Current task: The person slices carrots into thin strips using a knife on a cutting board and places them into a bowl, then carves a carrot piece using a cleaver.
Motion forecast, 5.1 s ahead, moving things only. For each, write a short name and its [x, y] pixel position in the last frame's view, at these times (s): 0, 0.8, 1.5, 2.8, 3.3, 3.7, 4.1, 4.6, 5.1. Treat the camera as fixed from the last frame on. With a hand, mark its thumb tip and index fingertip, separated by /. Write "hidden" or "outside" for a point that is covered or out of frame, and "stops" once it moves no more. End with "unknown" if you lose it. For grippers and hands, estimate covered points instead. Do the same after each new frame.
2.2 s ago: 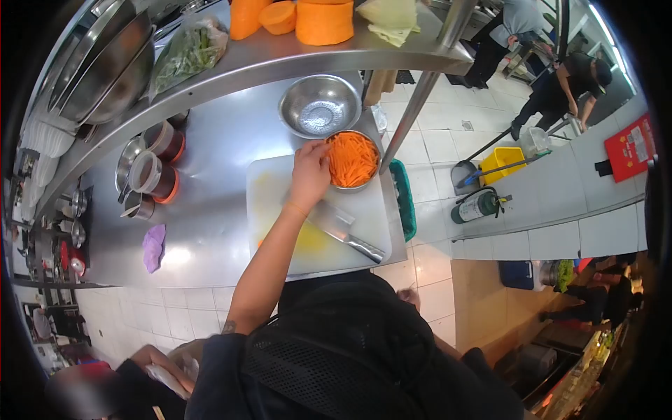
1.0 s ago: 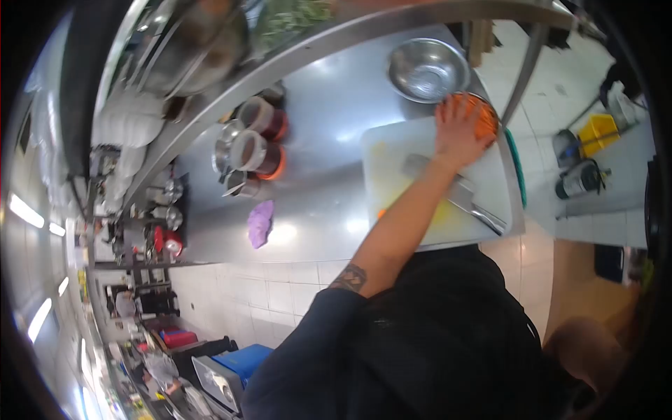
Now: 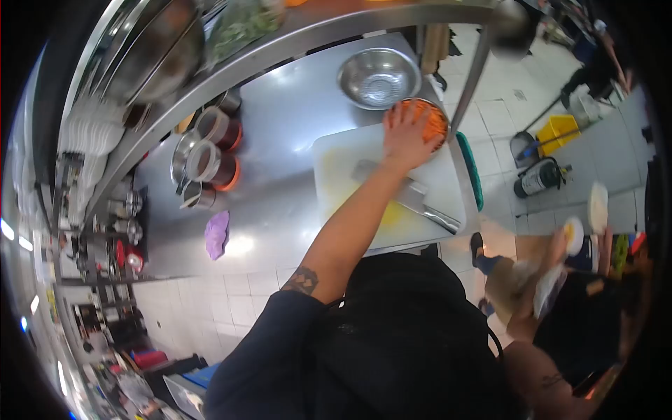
steel cleaver: [410, 194] [410, 194] [410, 194] [418, 208] [424, 213] [427, 213] [429, 212] [412, 209] [365, 230]
carrot chunk: [336, 222] [336, 222] [336, 222] [356, 209] [349, 209] [367, 223] [367, 210] [370, 209] [373, 208]
left hand: [442, 137]/[428, 108] [441, 131]/[429, 98] [326, 98]/[342, 105] [361, 220]/[346, 197] [355, 208]/[342, 194] [357, 231]/[366, 207] [371, 219]/[357, 204] [367, 223]/[354, 210] [367, 225]/[357, 209]

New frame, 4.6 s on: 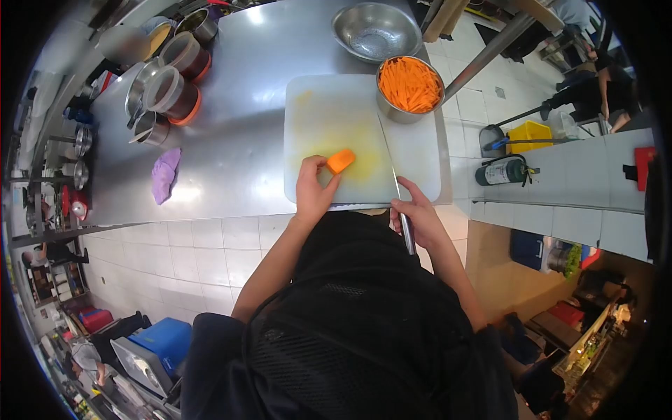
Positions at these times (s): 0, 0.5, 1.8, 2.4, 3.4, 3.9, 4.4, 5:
steel cleaver: [392, 166] [344, 180] [335, 175] [322, 155] [381, 161] [392, 159] [388, 156] [414, 173]
carrot chunk: [340, 161] [339, 159] [341, 158] [344, 157] [326, 171] [323, 156] [324, 155] [320, 161]
thin carrot slice: hidden hidden hidden hidden [397, 174] [411, 173] [406, 165] [390, 156]
left hand: [337, 174]/[326, 158] [337, 176]/[329, 157] [335, 176]/[330, 158] [335, 177]/[330, 161] [319, 168]/[310, 150] [321, 148]/[316, 129] [337, 149]/[334, 133] [382, 148]/[387, 139]
right hand: [395, 193]/[395, 178] [364, 218]/[370, 200] [350, 208]/[359, 192] [339, 184]/[347, 167] [402, 196]/[404, 179] [418, 195]/[418, 178] [412, 198]/[415, 175] [431, 219]/[432, 197]

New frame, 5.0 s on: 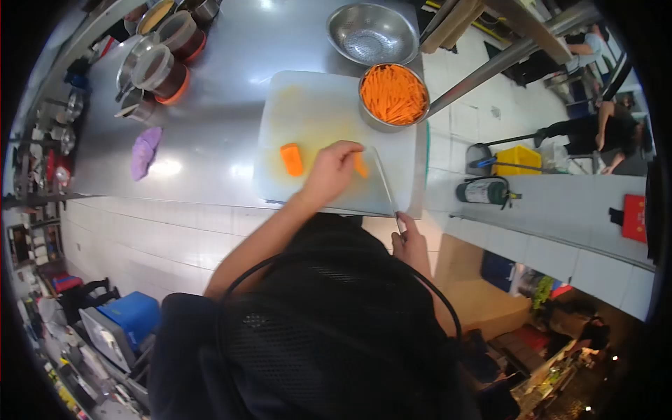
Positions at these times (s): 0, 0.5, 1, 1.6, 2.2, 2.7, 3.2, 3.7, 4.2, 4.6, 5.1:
steel cleaver: [385, 184] [373, 187] [352, 181] [351, 182] [410, 111] [405, 189] [360, 196] [403, 164] [398, 183] [370, 188] [340, 180]
carrot chunk: [292, 160] [292, 160] [292, 160] [292, 160] [292, 160] [292, 160] [292, 160] [292, 160] [292, 160] [320, 169] [323, 170]
thin carrot slice: [360, 165] [339, 181] [344, 183] [343, 184] [334, 151] [337, 149] [348, 161] hidden hidden hidden hidden
left hand: [354, 156]/[360, 148] [334, 177]/[337, 174] [332, 180]/[339, 175] [336, 181]/[337, 178] [334, 178]/[338, 171] [331, 157]/[331, 139] [340, 159]/[346, 153] [392, 84]/[397, 80] [285, 130]/[303, 122] [319, 179]/[310, 155] [321, 181]/[313, 164]
right hand: [395, 232]/[399, 211] [386, 227]/[390, 214] [369, 221]/[374, 214] [366, 220]/[374, 214] [414, 144]/[410, 157] [422, 211]/[421, 222] [371, 212]/[371, 224] [405, 206]/[403, 209] [402, 226]/[404, 220] [381, 225]/[387, 215] [364, 219]/[366, 208]

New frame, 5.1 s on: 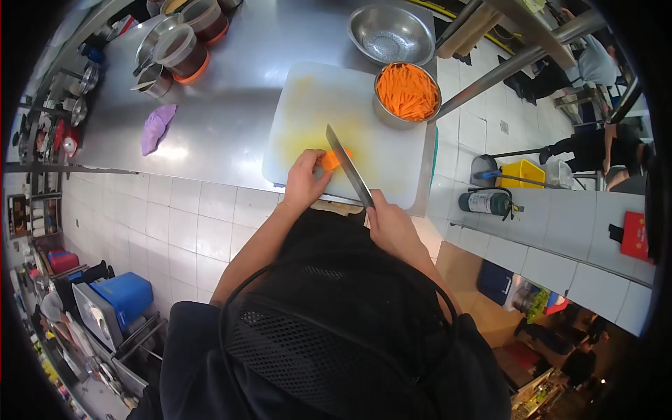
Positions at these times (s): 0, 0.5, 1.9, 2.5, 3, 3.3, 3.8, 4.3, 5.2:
steel cleaver: [350, 168] [352, 163] [364, 163] [368, 167] [377, 183] [376, 184] [370, 186] [371, 168] [369, 181]
carrot chunk: [333, 160] [336, 160] [341, 166] [341, 166] [343, 166] [343, 166] [342, 166] [343, 166] [347, 178]
left hand: [329, 169]/[324, 152] [335, 177]/[330, 158] [344, 174]/[343, 156] [345, 173]/[343, 155] [339, 173]/[345, 155] [337, 174]/[343, 156] [338, 174]/[344, 157] [338, 173]/[344, 156] [336, 181]/[345, 165]
right hand: [370, 207]/[373, 197] [368, 207]/[372, 193] [373, 202]/[381, 197] [377, 197]/[382, 193] [384, 212]/[380, 205] [383, 211]/[377, 203] [377, 213]/[371, 212] [371, 191]/[366, 193] [362, 207]/[358, 208]

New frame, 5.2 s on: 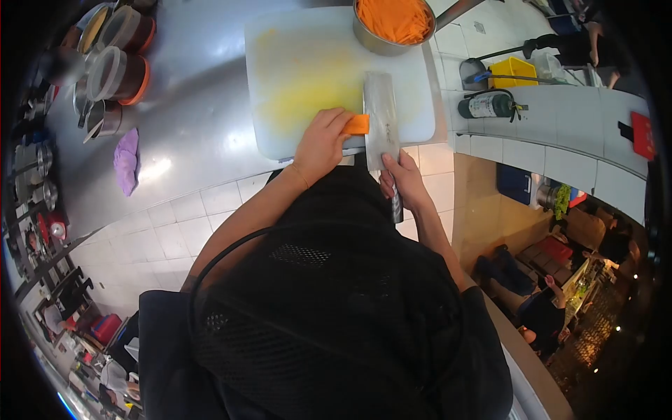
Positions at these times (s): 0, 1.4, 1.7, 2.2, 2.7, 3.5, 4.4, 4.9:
steel cleaver: [381, 121] [382, 125] [383, 133] [433, 69] [413, 117] [409, 112] [397, 106] [398, 103]
carrot chunk: [356, 125] [354, 122] [355, 122] [356, 121] [371, 111] [359, 110] [321, 118] [350, 118]
left hand: [346, 132]/[351, 112] [347, 131]/[349, 110] [347, 131]/[351, 111] [354, 131]/[348, 103] [372, 113]/[376, 95] [363, 119]/[350, 94] [306, 104]/[304, 98] [348, 125]/[340, 110]
right hand: [384, 151]/[379, 153] [391, 174]/[397, 168] [390, 179]/[397, 172] [451, 142]/[456, 123] [427, 160]/[432, 149] [430, 155]/[431, 146] [419, 150]/[424, 142] [416, 151]/[422, 143]

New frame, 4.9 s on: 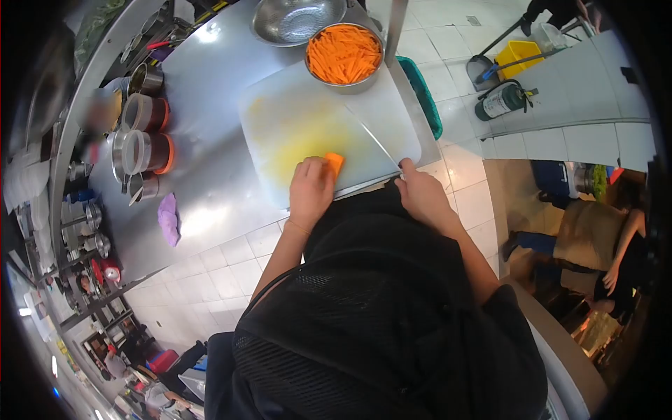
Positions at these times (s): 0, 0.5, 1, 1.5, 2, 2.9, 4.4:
steel cleaver: [374, 138] [369, 143] [357, 157] [357, 160] [360, 162] [363, 171] [360, 161]
carrot chunk: [333, 163] [351, 163] stops
left hand: [333, 170]/[322, 158] [352, 169]/[349, 153] [349, 169]/[348, 152] [347, 170]/[348, 153] [348, 169]/[349, 152] [343, 178]/[351, 158] [343, 175]/[347, 157]
right hand: [401, 179]/[406, 170] [399, 184]/[401, 176] [392, 199]/[391, 182] [392, 204]/[391, 186] [393, 207]/[392, 191] [389, 230]/[392, 199] [389, 218]/[389, 193]

